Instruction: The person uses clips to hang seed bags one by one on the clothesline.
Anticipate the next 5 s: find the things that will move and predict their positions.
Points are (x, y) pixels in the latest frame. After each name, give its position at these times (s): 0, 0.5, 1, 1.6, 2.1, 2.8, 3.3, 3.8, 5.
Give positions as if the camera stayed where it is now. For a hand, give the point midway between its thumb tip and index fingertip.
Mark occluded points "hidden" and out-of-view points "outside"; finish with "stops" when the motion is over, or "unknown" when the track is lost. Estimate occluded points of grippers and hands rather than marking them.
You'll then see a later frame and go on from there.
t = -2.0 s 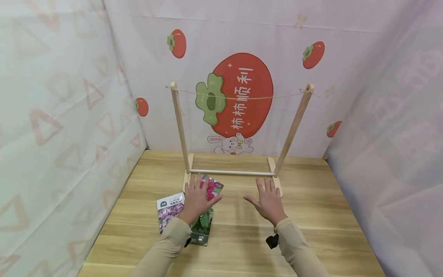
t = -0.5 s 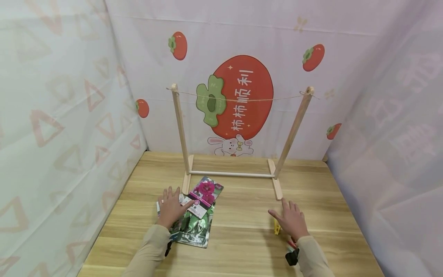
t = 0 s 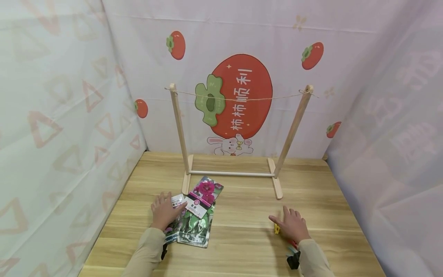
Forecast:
purple flower seed packet: (173, 223) (173, 223) (170, 220) (171, 220) (168, 221) (167, 218) (164, 219) (163, 219) (157, 216)
yellow clip: (276, 229) (276, 229) (276, 229) (275, 227) hidden hidden hidden (279, 220) (279, 215)
left hand: (177, 199) (171, 203) (165, 206) (160, 210) (159, 210) (157, 209) (156, 213) (151, 211) (149, 207)
right hand: (278, 213) (279, 218) (279, 228) (278, 229) (280, 229) (280, 228) (280, 228) (279, 226) (277, 218)

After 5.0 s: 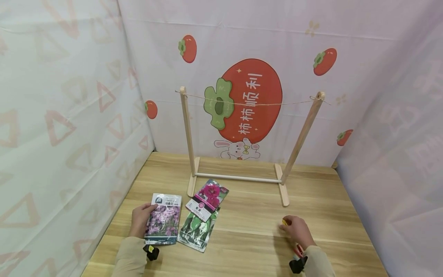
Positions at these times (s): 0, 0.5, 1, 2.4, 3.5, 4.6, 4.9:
purple flower seed packet: (163, 219) (165, 212) (164, 204) (172, 187) (171, 166) (179, 152) (183, 148)
yellow clip: (285, 222) (284, 213) (285, 207) (293, 187) (292, 159) (281, 133) (279, 127)
left hand: (154, 206) (152, 202) (150, 194) (159, 177) (157, 155) (166, 140) (169, 137)
right hand: (283, 226) (283, 215) (284, 210) (294, 186) (296, 159) (284, 131) (282, 124)

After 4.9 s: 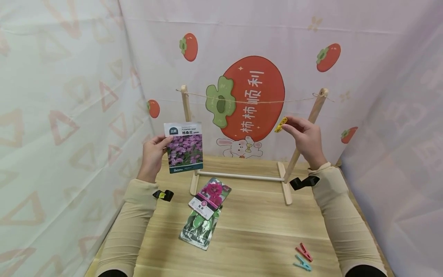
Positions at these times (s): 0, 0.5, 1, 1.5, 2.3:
purple flower seed packet: (184, 147) (191, 142) (202, 135) (209, 132) (209, 128)
yellow clip: (281, 125) (266, 112) (249, 102) (230, 96) (215, 96)
left hand: (171, 136) (177, 130) (190, 124) (197, 120) (197, 115)
right hand: (284, 122) (269, 108) (252, 97) (233, 89) (215, 87)

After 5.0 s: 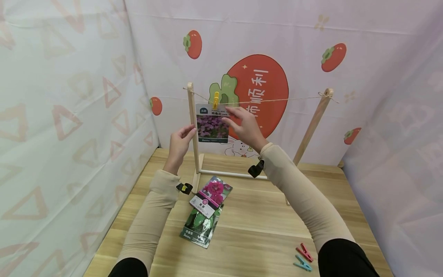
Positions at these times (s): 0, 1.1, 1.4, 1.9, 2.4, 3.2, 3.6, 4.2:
left hand: (194, 126) (198, 145) (199, 150) (200, 158) (200, 164) (200, 176) (202, 183) (204, 192)
right hand: (223, 113) (239, 143) (245, 150) (255, 161) (268, 168) (284, 193) (293, 206) (300, 219)

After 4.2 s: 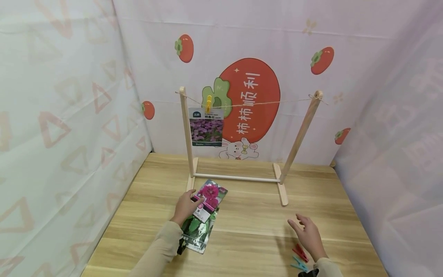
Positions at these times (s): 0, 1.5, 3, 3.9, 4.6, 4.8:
red clip: (300, 253) (297, 253) (295, 251) (296, 248) (301, 239) (300, 238)
left hand: (199, 196) (202, 211) (196, 205) stops
right hand: (294, 219) (298, 244) (296, 255) (295, 254) (298, 244) (297, 242)

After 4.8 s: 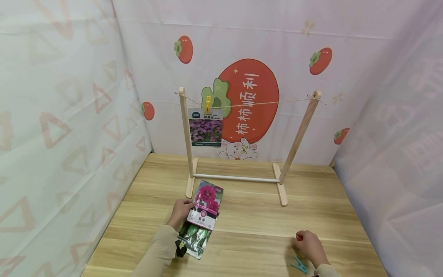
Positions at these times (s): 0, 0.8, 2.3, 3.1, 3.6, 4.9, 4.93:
pink flower seed packet: (206, 205) (205, 195) (206, 188) (205, 184) (206, 180) (208, 171) (208, 171)
red clip: (299, 237) (298, 228) (298, 218) (299, 208) (300, 200) (298, 183) (299, 182)
left hand: (195, 204) (193, 197) (193, 192) (193, 188) (193, 185) (194, 176) (194, 175)
right hand: (297, 242) (295, 232) (293, 218) (294, 208) (295, 199) (293, 183) (293, 182)

